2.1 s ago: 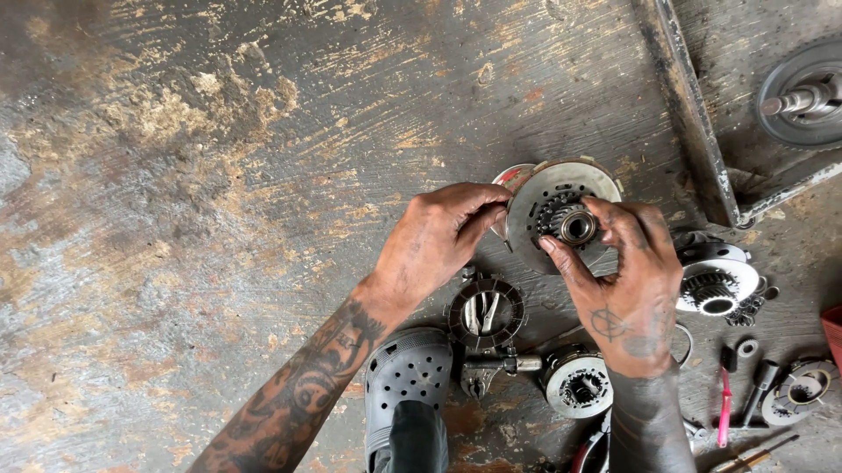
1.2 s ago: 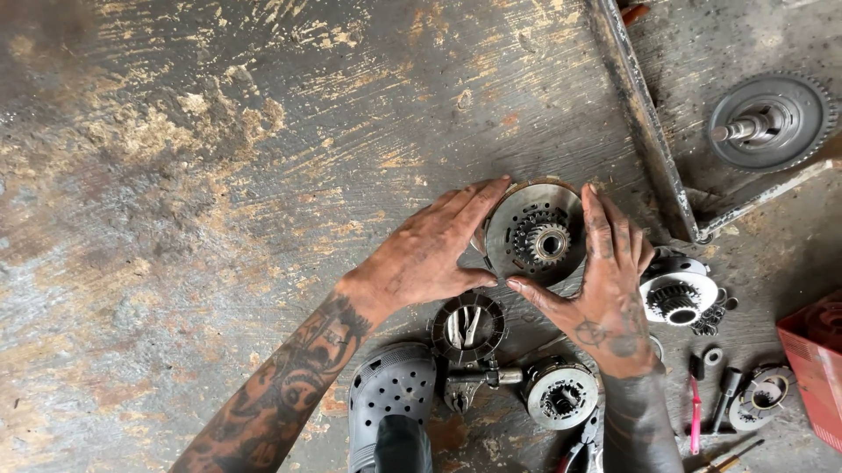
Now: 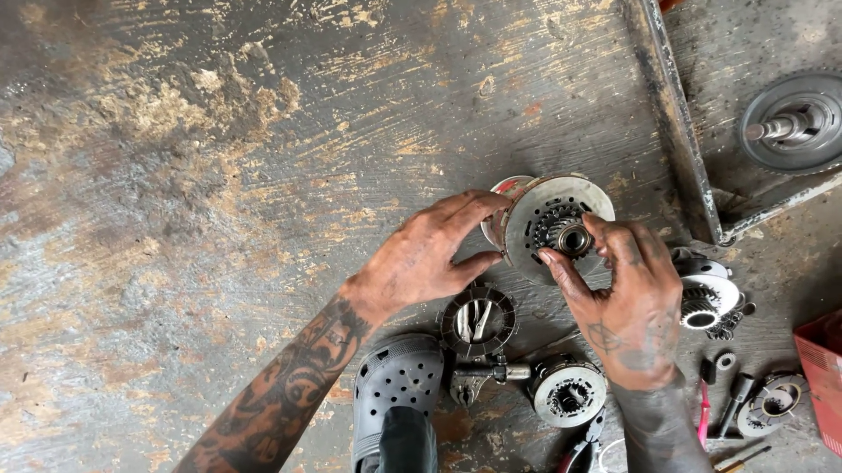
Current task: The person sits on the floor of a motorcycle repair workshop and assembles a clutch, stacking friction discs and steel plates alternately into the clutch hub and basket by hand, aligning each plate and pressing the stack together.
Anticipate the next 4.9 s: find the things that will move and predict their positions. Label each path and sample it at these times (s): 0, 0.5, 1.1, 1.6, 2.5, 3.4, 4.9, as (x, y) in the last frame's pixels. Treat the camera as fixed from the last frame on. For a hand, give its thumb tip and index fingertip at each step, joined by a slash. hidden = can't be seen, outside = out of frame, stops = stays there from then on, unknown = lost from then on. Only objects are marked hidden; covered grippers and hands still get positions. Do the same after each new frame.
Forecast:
left hand: (491, 262)/(510, 207) (489, 261)/(514, 203) (488, 241)/(509, 204) (488, 238)/(501, 211) (482, 224)/(517, 193) (464, 231)/(501, 200) (457, 231)/(488, 202)

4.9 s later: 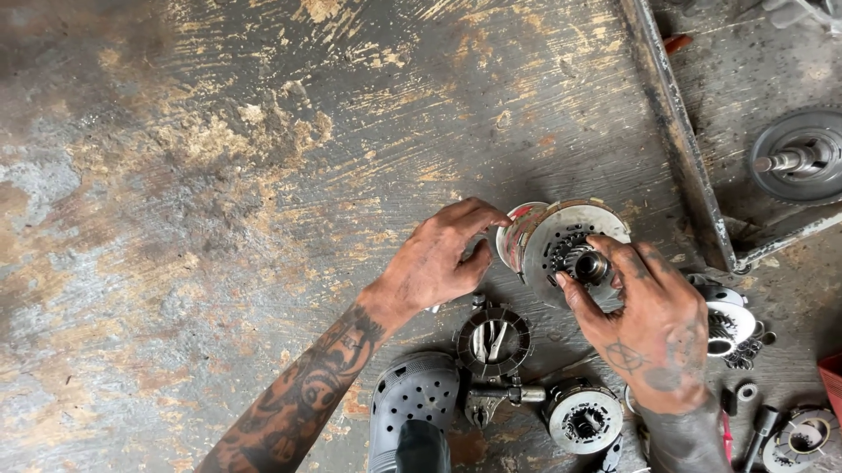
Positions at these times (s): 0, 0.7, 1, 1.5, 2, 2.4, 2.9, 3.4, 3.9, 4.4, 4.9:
left hand: (475, 252)/(505, 225) (470, 249)/(498, 223) (471, 249)/(498, 223) (471, 250)/(502, 221) (516, 245)/(520, 230) (516, 241)/(520, 232) (514, 243)/(524, 229) (516, 239)/(523, 230) (522, 246)/(527, 232) (518, 243)/(527, 231) (523, 247)/(535, 232)

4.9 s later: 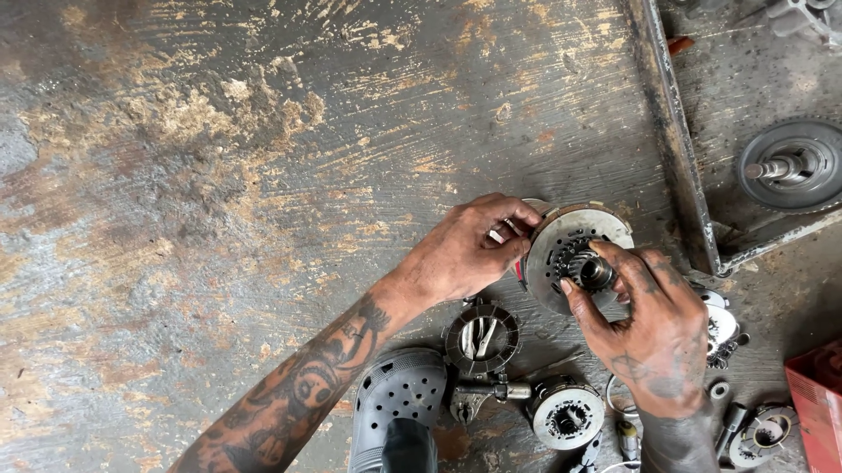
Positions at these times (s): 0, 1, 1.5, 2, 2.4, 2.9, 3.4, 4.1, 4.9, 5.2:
left hand: (526, 246)/(538, 231) (525, 247)/(536, 229) (516, 246)/(541, 210) (520, 246)/(552, 214) (497, 251)/(531, 208) (506, 256)/(528, 217) (506, 259)/(528, 219) (506, 259)/(528, 229) stops
right hand: (571, 286)/(596, 245) (572, 286)/(597, 245) (562, 287)/(605, 249) (561, 285)/(603, 249) (531, 307)/(608, 203) (539, 307)/(604, 195) (542, 306)/(605, 199) (536, 303)/(596, 209) (536, 308)/(594, 212) (546, 308)/(592, 212)

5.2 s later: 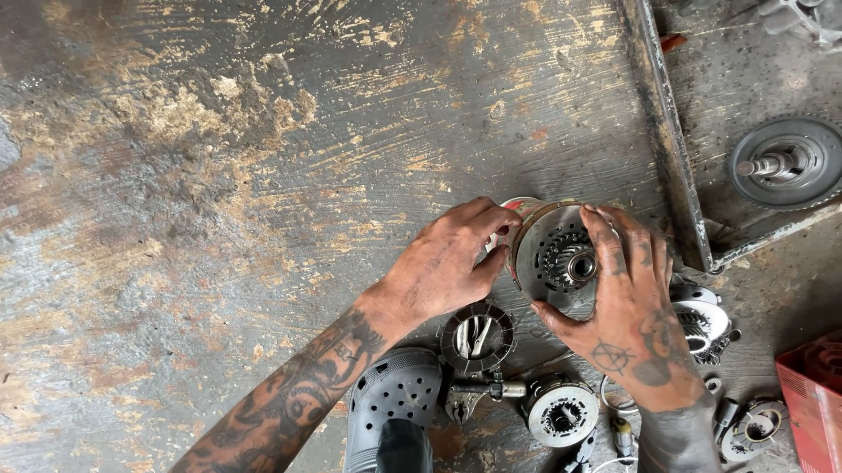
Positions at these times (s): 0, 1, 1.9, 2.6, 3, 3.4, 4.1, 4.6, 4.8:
left hand: (494, 252)/(513, 225) (486, 262)/(538, 209) (497, 273)/(540, 214) (493, 250)/(519, 219) (500, 241)/(522, 223) (495, 262)/(517, 232) (468, 253)/(497, 225) stops
right hand: (537, 302)/(582, 206) (529, 301)/(588, 210) (529, 306)/(586, 218) (530, 277)/(582, 227) (545, 270)/(593, 246) (552, 278)/(580, 243) (560, 289)/(570, 246) (579, 306)/(549, 278) (552, 291)/(593, 242)

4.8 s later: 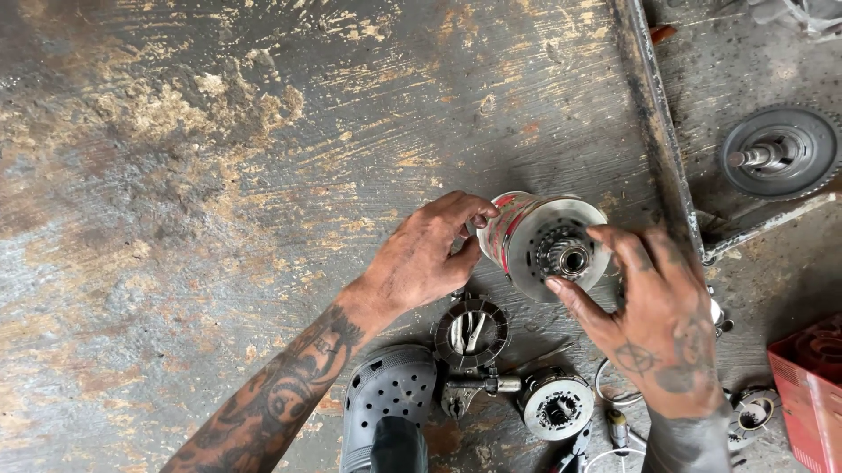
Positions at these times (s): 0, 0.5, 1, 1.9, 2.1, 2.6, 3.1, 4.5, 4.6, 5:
clutch hub with steel plate and center gear: (559, 250) (558, 248) (567, 215) stops
stack of silver clutch plates: (558, 407) (558, 407) (558, 407) (558, 407) (558, 407) (558, 407) (558, 407) (632, 415) (654, 426) (587, 407)
left hand: (463, 245)/(493, 217) (464, 248)/(492, 220) (473, 286)/(475, 254) outside unknown
right hand: (552, 284)/(594, 234) (556, 283)/(574, 233) (519, 331)/(545, 313) outside outside outside (545, 416)/(632, 381) (568, 412)/(669, 387) (589, 433)/(672, 382) (516, 430)/(648, 354)

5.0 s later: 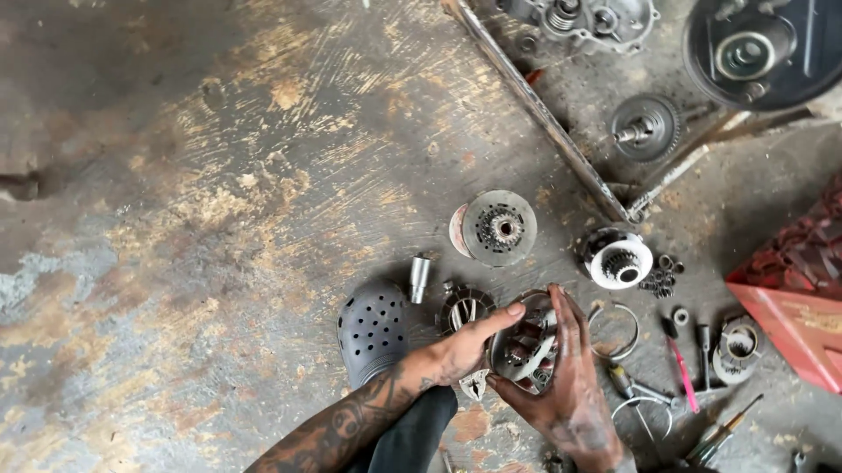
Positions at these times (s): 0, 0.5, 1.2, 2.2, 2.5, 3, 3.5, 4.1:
stack of silver clutch plates: (526, 344) (494, 344) (500, 340) (436, 299) (385, 268) (381, 262) (376, 262) (372, 263)
left hand: (511, 314)/(526, 307) (469, 301)/(507, 303) (470, 303)/(508, 314) (385, 269)/(466, 261) (332, 254)/(403, 222) (332, 247)/(394, 219) (333, 244)/(370, 223) (321, 250)/(382, 219)
right hand: (489, 386)/(549, 289) (478, 386)/(522, 287) (485, 386)/(543, 296) (525, 372)/(600, 316) (536, 362)/(576, 322) (500, 325)/(517, 303) (499, 327)/(511, 316) (503, 332)/(512, 325)

